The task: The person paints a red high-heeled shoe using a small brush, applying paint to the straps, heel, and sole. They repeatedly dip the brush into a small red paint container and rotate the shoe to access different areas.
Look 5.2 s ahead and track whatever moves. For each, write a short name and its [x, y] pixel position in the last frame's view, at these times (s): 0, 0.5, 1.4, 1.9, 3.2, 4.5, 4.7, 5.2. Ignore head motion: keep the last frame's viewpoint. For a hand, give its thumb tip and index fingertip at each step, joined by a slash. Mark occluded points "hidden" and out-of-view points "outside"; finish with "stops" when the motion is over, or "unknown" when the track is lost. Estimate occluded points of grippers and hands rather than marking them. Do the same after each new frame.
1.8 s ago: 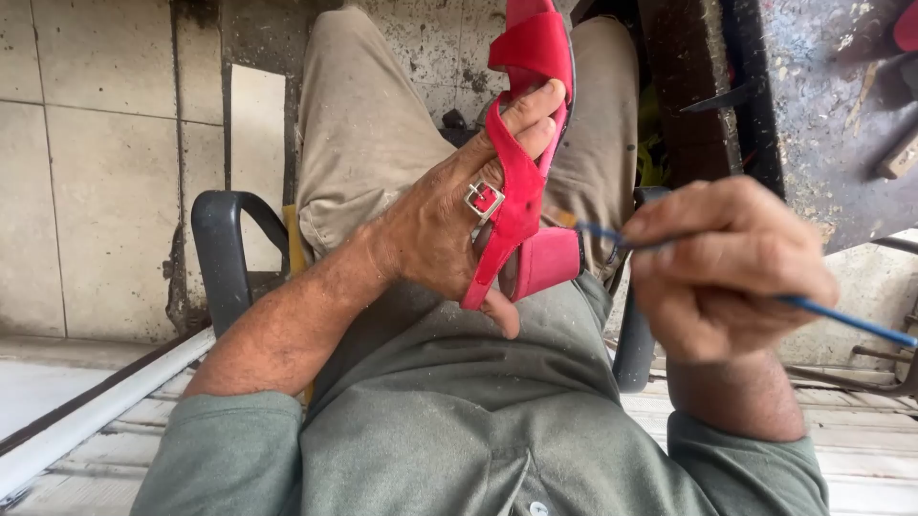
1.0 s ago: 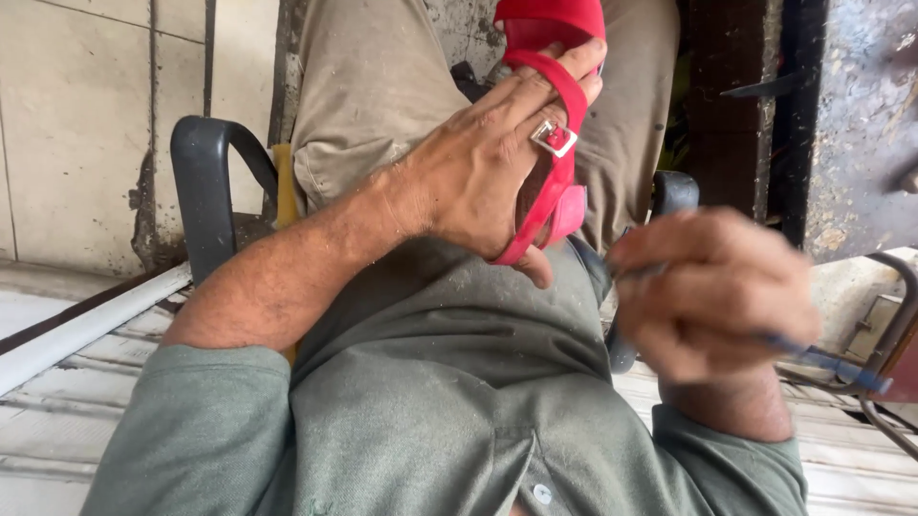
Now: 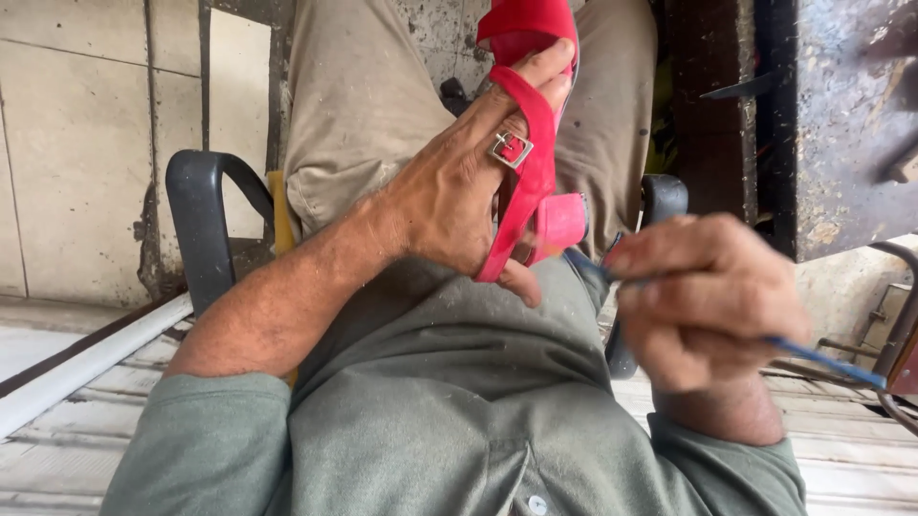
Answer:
red high-heeled sandal: [535, 140] [527, 122] [559, 65] [563, 33] [588, 60] [572, 105] [555, 126] [562, 127]
small blue-handled paintbrush: [710, 312] [838, 159] outside [764, 97] [799, 121] [773, 127] [749, 156] [699, 143]
left hand: [535, 328]/[564, 78] [531, 270]/[538, 50] [568, 112]/[580, 88] [592, 119]/[609, 56] [603, 138]/[636, 78] [568, 171]/[598, 134] [569, 208]/[556, 157] [581, 211]/[569, 149]
right hand: [653, 306]/[656, 301] [791, 116]/[821, 156] outside [705, 90]/[732, 96] [723, 103]/[750, 118] [727, 111]/[749, 122] [707, 142]/[728, 153] [642, 133]/[660, 143]

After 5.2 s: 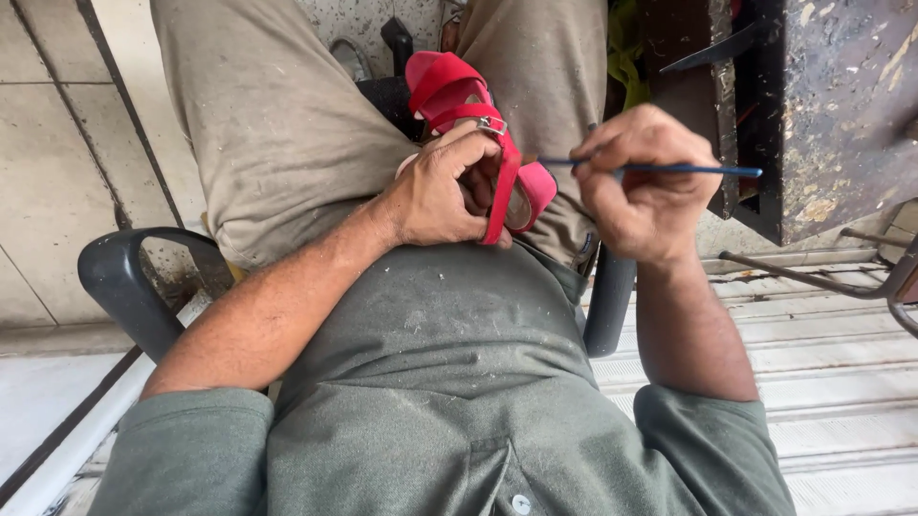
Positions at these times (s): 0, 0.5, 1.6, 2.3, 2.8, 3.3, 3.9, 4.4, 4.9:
red high-heeled sandal: [485, 143] [484, 139] [484, 143] [485, 133] [483, 132] [495, 127] [501, 129] [485, 246] [456, 310]
small blue-handled paintbrush: [640, 166] [642, 154] [627, 143] [634, 210] [611, 259] outside outside [739, 353] [669, 436]
left hand: [518, 244]/[500, 166] [510, 249]/[497, 161] [480, 245]/[484, 151] [497, 231]/[499, 138] [511, 220]/[508, 149] [504, 145]/[562, 105] [536, 144]/[568, 75] [515, 289]/[561, 179] [479, 336]/[527, 231]
right hand: [572, 156]/[593, 169] [579, 139]/[595, 160] [585, 135]/[602, 143] [573, 196]/[577, 216] [550, 253]/[556, 260] outside outside [647, 297]/[670, 332] [585, 387]/[616, 402]

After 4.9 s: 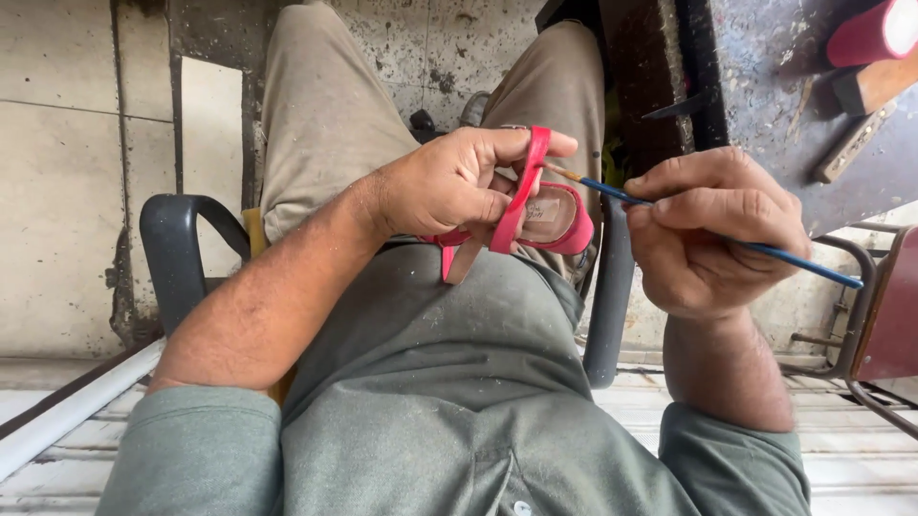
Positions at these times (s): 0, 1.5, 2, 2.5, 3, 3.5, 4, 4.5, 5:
red high-heeled sandal: [514, 212] [527, 152] [527, 162] [521, 157] [520, 159] [535, 147] [518, 126] [459, 110] [489, 202]
small blue-handled paintbrush: [703, 225] [693, 168] [704, 172] [645, 141] [637, 165] outside outside outside [833, 197]
left hand: [537, 217]/[572, 152] [527, 147]/[541, 126] [534, 171]/[572, 114] [540, 168]/[568, 94] [551, 162]/[575, 97] [525, 166]/[567, 101] [538, 117]/[552, 87] [477, 40]/[477, 116] [531, 174]/[576, 96]
right hand: [637, 199]/[659, 217] [654, 153]/[671, 165] [662, 157]/[678, 170] [609, 129]/[615, 141] [597, 155]/[597, 165] outside outside outside [790, 181]/[842, 186]

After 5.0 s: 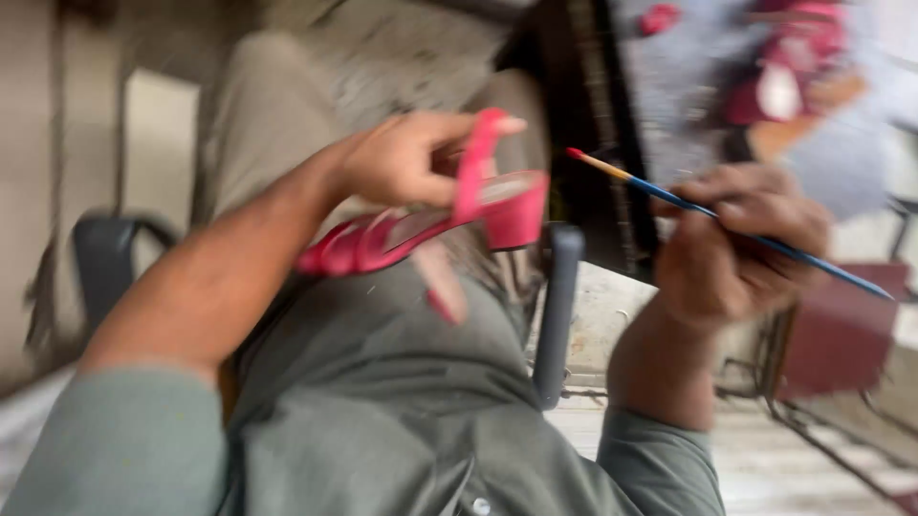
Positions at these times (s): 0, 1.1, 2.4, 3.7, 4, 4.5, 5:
red high-heeled sandal: [438, 226] [418, 271] [414, 278] [414, 287] [419, 287] [418, 292] [430, 290]
small blue-handled paintbrush: [729, 222] [608, 279] [604, 308] [616, 288] [641, 262] [632, 285] [658, 288]
left hand: [476, 200]/[515, 129] [464, 258]/[519, 184] [470, 262]/[516, 188] [468, 271]/[514, 199] [470, 272]/[517, 201] [465, 279]/[515, 211] [459, 287]/[511, 227]
right hand: [695, 208]/[734, 213] [553, 265]/[572, 280] [538, 296]/[556, 309] [562, 277]/[578, 294] [581, 240]/[604, 254] [582, 244]/[593, 266] [579, 261]/[600, 267]

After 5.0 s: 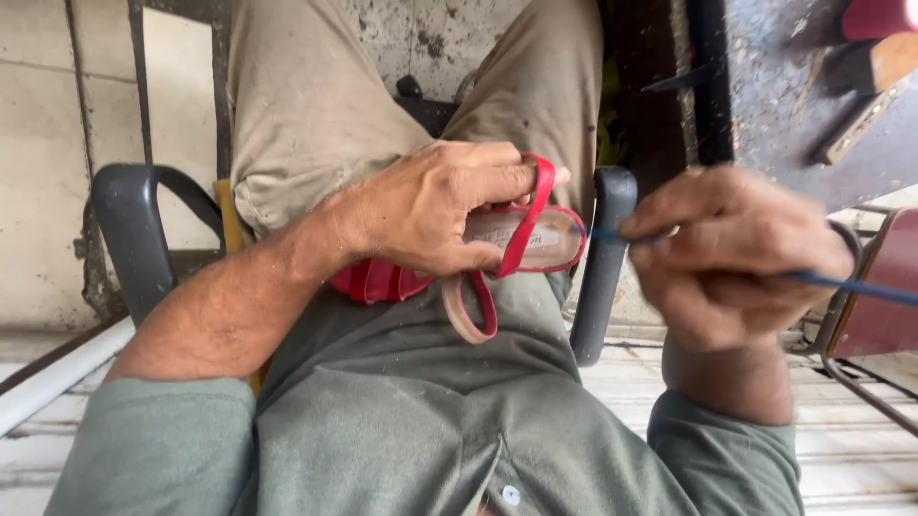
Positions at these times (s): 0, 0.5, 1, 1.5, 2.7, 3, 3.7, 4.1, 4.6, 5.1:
red high-heeled sandal: [466, 252] [481, 248] [428, 169] [397, 79] [436, 253] [439, 257] [438, 277] [505, 143] [516, 74] outside
small blue-handled paintbrush: [746, 264] [862, 134] outside outside [685, 225] [680, 206] [718, 270] [687, 115] outside outside
left hand: [498, 249]/[562, 182] [501, 244]/[569, 171] [469, 110]/[493, 46] [417, 26]/[453, 73] [520, 186]/[551, 219] [528, 210]/[535, 215] [521, 206]/[543, 171] [525, 85]/outside [327, 65]/[285, 8] [368, 1]/outside
right hand: [645, 227]/[672, 235] [828, 85]/[850, 125] outside outside [616, 213]/[654, 216] [628, 207]/[655, 218] [625, 237]/[642, 261] [600, 154]/[637, 58] [588, 89]/outside outside

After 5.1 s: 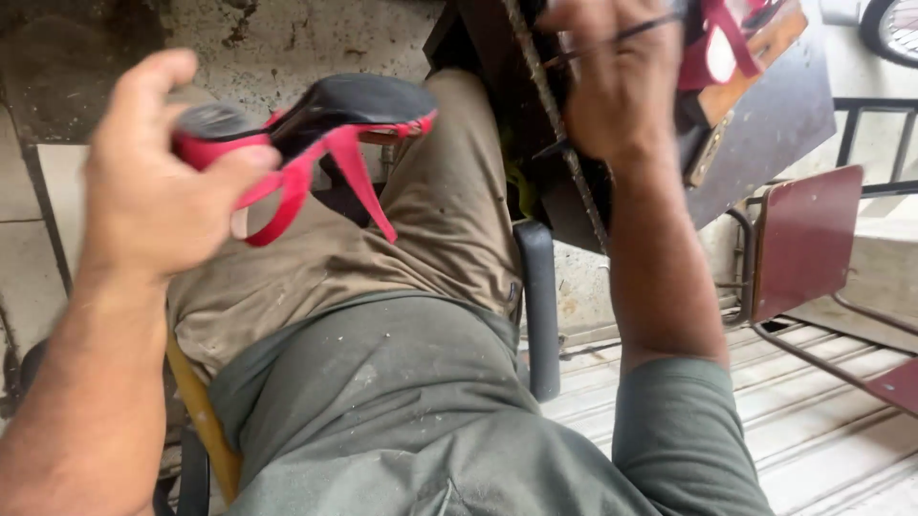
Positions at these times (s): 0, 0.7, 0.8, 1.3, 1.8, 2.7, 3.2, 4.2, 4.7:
red high-heeled sandal: [304, 140] [270, 90] [265, 62] outside outside outside outside outside outside
small blue-handled paintbrush: [614, 37] outside outside [682, 55] [585, 11] [597, 8] [591, 27] [610, 40] [589, 24]
left hand: [263, 154]/[202, 67] [220, 125]/[172, 94] [221, 102]/[169, 63] outside outside [288, 17]/outside [289, 17]/outside [283, 18]/outside [262, 11]/outside
right hand: [565, 2]/[549, 38] outside outside [598, 32]/[645, 67] [485, 2]/[531, 20] outside/[535, 6] [467, 15]/[516, 34] [488, 28]/[525, 58] [473, 7]/[508, 34]

